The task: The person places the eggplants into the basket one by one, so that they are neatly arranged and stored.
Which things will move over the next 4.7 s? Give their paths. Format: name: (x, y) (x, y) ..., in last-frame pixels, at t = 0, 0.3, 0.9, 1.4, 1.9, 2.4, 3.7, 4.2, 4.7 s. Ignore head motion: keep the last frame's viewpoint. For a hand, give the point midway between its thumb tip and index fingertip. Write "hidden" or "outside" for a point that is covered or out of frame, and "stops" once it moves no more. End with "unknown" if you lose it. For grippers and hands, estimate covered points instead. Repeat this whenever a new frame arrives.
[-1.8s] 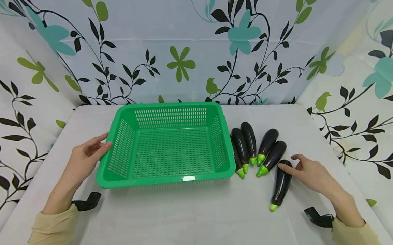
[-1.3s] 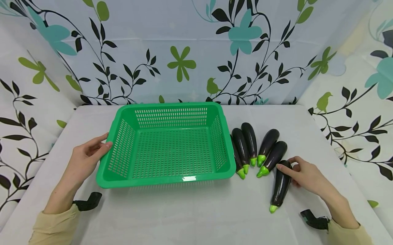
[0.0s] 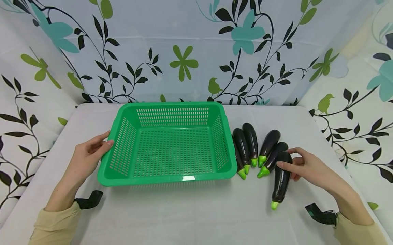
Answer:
dark purple eggplant: (281, 178) (273, 171) (257, 163) (238, 153) (215, 144) (183, 136) (144, 149) (139, 151) (138, 152)
right hand: (278, 157) (268, 150) (251, 141) (230, 131) (207, 123) (177, 114) (141, 131) (138, 137) (142, 137)

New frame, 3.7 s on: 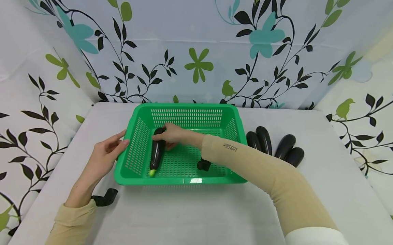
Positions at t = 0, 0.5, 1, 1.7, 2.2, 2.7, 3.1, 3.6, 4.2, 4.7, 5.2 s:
right hand: (155, 132) (152, 138) (156, 138) (165, 143) (176, 144) (189, 140) (204, 138) (220, 140) (247, 139) (270, 145) (283, 150)

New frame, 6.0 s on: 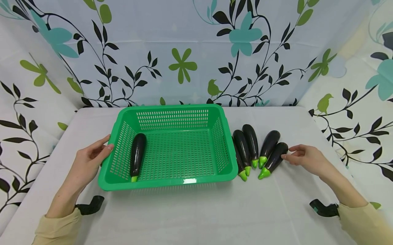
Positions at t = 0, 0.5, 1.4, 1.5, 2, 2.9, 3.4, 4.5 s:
dark purple eggplant: (274, 159) (274, 159) (275, 159) (276, 159) (278, 159) (279, 155) (274, 150) (257, 137)
right hand: (282, 153) (279, 155) (274, 157) (275, 157) (276, 157) (280, 151) (275, 146) (259, 131)

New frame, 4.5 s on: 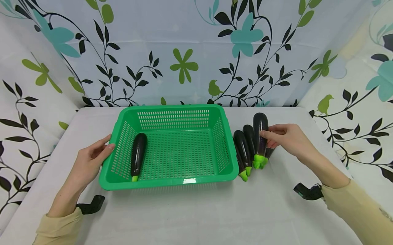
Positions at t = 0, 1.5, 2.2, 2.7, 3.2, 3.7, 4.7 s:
dark purple eggplant: (260, 137) (221, 125) (198, 121) (184, 123) (169, 132) (159, 141) (155, 155)
right hand: (260, 132) (219, 120) (195, 116) (181, 120) (169, 130) (157, 137) (152, 151)

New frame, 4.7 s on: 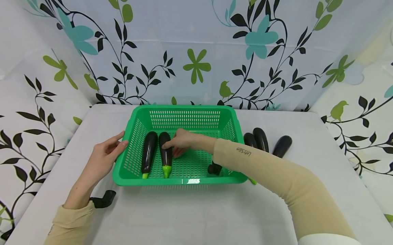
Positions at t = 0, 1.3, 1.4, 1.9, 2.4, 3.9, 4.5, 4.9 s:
right hand: (163, 148) (167, 153) (167, 155) (171, 157) (171, 157) (214, 146) (240, 138) (256, 133)

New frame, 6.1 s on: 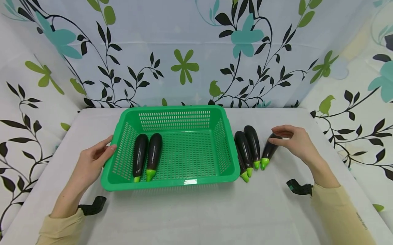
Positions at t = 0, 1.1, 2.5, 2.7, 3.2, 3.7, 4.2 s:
dark purple eggplant: (271, 149) (270, 147) (269, 147) (269, 147) (270, 145) (270, 142) (263, 136)
right hand: (267, 134) (274, 140) (268, 141) (269, 140) (270, 139) (269, 134) (263, 128)

